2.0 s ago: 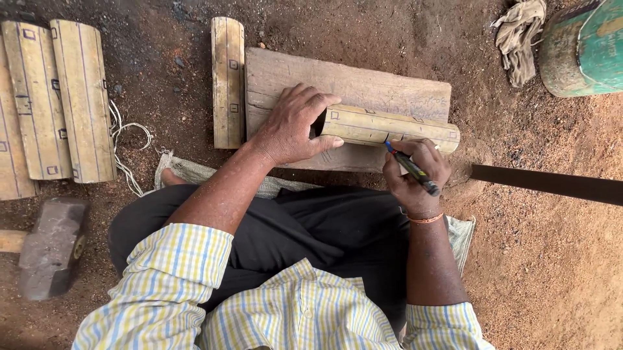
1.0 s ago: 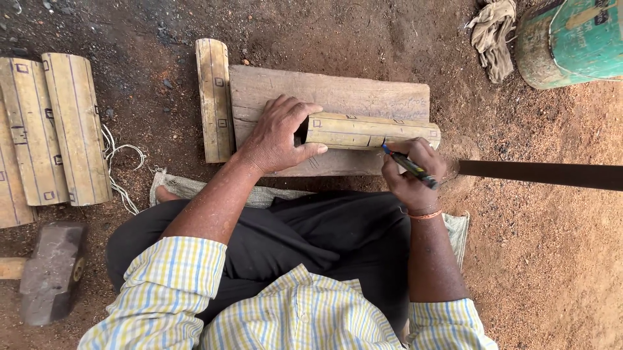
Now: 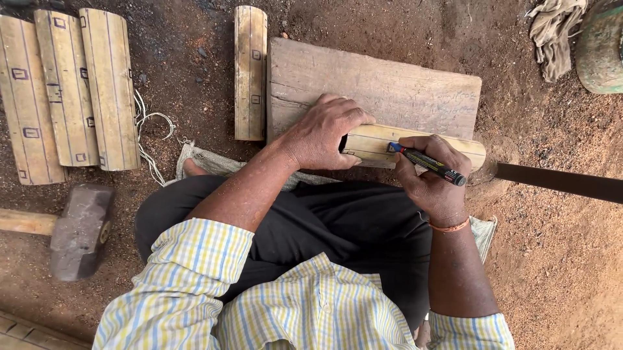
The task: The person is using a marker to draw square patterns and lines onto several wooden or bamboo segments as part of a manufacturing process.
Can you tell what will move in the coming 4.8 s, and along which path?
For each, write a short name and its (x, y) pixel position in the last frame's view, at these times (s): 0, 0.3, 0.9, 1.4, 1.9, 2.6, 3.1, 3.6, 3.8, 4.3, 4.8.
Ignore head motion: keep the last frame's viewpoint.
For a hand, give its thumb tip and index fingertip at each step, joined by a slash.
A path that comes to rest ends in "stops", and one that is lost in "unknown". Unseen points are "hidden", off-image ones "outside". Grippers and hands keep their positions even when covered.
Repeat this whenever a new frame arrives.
black marker with blue tip: (428, 164) (427, 168) (438, 169) (412, 171) (412, 168) (411, 168) (428, 172) (409, 166) stops
bamboo segment with drawn squares: (414, 149) (415, 147) (415, 119) (427, 116) (428, 116) (428, 115) (422, 119) (421, 118) (420, 119) (414, 123) (372, 129)
left hand: (353, 163)/(371, 122) (354, 162)/(372, 121) (360, 146)/(369, 101) (366, 143)/(376, 96) (368, 142)/(377, 97) (367, 143)/(377, 98) (361, 144)/(374, 103) (359, 144)/(374, 106) (357, 143)/(373, 107) (355, 145)/(369, 107) (333, 150)/(335, 120)
right hand: (398, 154)/(404, 144) (399, 158)/(405, 151) (415, 147)/(430, 146) (391, 143)/(409, 145) (392, 139)/(409, 145) (393, 139)/(408, 144) (406, 143)/(422, 146) (391, 139)/(406, 145) (387, 139)/(404, 144) (387, 140)/(403, 142) (387, 149)/(398, 143)

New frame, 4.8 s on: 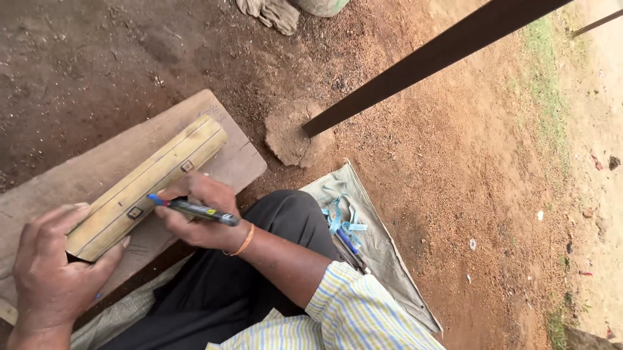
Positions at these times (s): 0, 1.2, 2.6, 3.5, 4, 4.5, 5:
black marker with blue tip: (197, 210) (192, 206) (240, 167) (228, 177) (222, 174) (223, 177) (301, 191)
bamboo segment with drawn squares: (149, 188) (157, 168) (144, 172) (148, 167) (146, 168) (147, 170) (120, 166)
left hand: (123, 240)/(82, 219) (127, 223)/(88, 188) (114, 229)/(71, 192) (117, 226)/(73, 186) (117, 228)/(71, 187) (116, 230)/(73, 188) (89, 215)/(51, 182)
right hand: (161, 210)/(165, 197) (156, 202)/(154, 195) (206, 163)/(214, 152) (199, 170)/(197, 164) (191, 166)/(190, 158) (191, 168)/(193, 161) (283, 180)/(285, 166)

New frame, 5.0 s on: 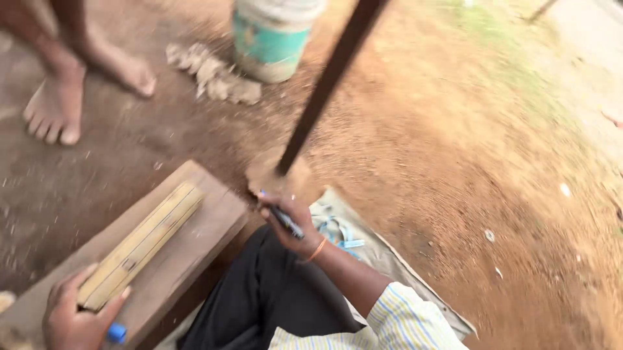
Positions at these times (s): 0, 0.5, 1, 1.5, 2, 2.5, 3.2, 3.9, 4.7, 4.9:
black marker with blue tip: (282, 217) (308, 253) (285, 239) (279, 217) (271, 188) (235, 219) (237, 214) (239, 211) (244, 174) (227, 173)
bamboo segment with drawn squares: (142, 244) (178, 216) (177, 221) (173, 228) (174, 168) (158, 223) (155, 221) (163, 216) (158, 204) (161, 203)
left hand: (126, 290)/(94, 271) (159, 263)/(128, 235) (140, 271)/(118, 241) (148, 281)/(118, 252) (141, 211)/(108, 172) (141, 267)/(106, 242) (142, 265)/(99, 244) (147, 260)/(105, 238) (146, 253)/(101, 231) (145, 252)/(108, 230)
right hand: (264, 212)/(262, 201) (296, 251)/(292, 238) (276, 239)/(273, 227) (253, 266)/(246, 255) (247, 194)/(241, 181) (218, 213)/(213, 198) (219, 210)/(217, 195) (221, 208)/(219, 192) (222, 188)/(217, 175) (208, 187)/(200, 178)

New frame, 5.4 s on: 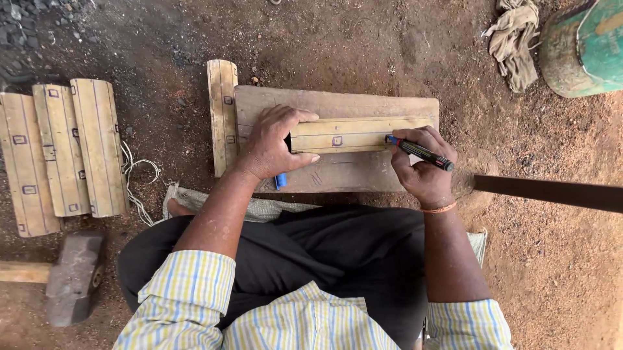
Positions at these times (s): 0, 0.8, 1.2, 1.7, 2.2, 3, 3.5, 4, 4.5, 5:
black marker with blue tip: (420, 153) (416, 156) (415, 157) (414, 148) (427, 177) (405, 176) stops
right hand: (400, 148)/(398, 135) (395, 149)/(390, 137) (394, 151)/(389, 138) (390, 142)/(390, 129) (406, 158)/(417, 156) (385, 152)/(399, 154) (389, 152)/(402, 153) (385, 152)/(398, 153) stops

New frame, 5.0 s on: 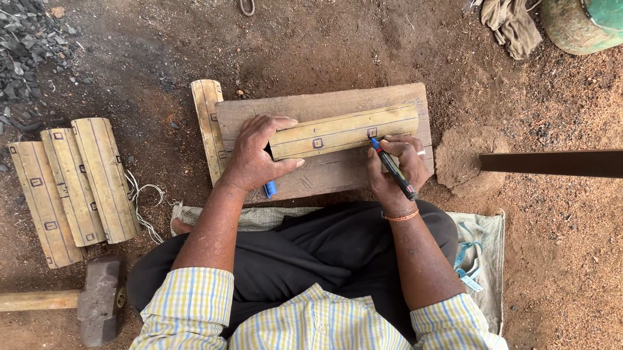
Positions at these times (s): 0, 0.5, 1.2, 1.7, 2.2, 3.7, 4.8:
black marker with blue tip: (393, 169) (453, 165) (398, 163) (394, 165) (402, 163) (407, 166) (408, 167)
left hand: (302, 164)/(293, 124) (296, 165)/(289, 127) (304, 164)/(303, 121) (308, 165)/(309, 122) stops
right hand: (372, 147)/(386, 147) (439, 144)/(451, 134) (380, 147)/(388, 140) (379, 147)/(385, 143) (387, 144)/(395, 140) (389, 150)/(392, 142) (393, 153)/(390, 145)

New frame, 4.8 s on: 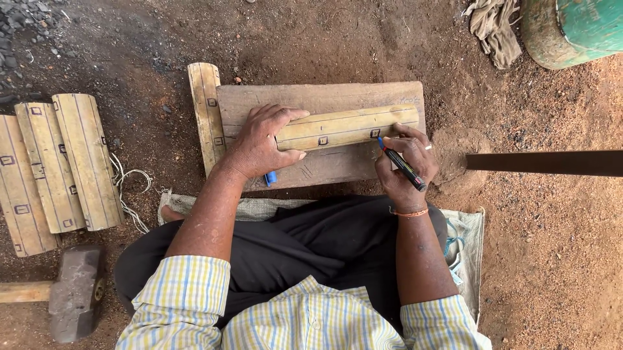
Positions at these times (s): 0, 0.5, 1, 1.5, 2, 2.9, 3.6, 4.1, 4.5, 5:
black marker with blue tip: (402, 164) (401, 159) (407, 164) (398, 163) (396, 159) (471, 170) (409, 198) (375, 201) (367, 224) (333, 244)
bamboo segment with drawn squares: (347, 128) (347, 127) (347, 127) (347, 126) (349, 125) (349, 132) (343, 117) (331, 119) (330, 108) (330, 112)
left hand: (300, 158)/(304, 114) (302, 158)/(304, 115) (301, 158)/(304, 113) (302, 157)/(306, 114) (302, 156)/(307, 113) (295, 131)/(286, 86) (291, 119)/(285, 100) (283, 140)/(287, 92) (281, 128)/(283, 84) (283, 133)/(286, 89)
right hand: (387, 150)/(386, 141) (380, 142)/(386, 134) (386, 145)/(393, 142) (383, 145)/(389, 145) (375, 141)/(385, 136) (468, 150)/(482, 141) (387, 186)/(387, 172) (363, 195)/(367, 179) (362, 216)/(368, 203) (321, 249)/(316, 232)

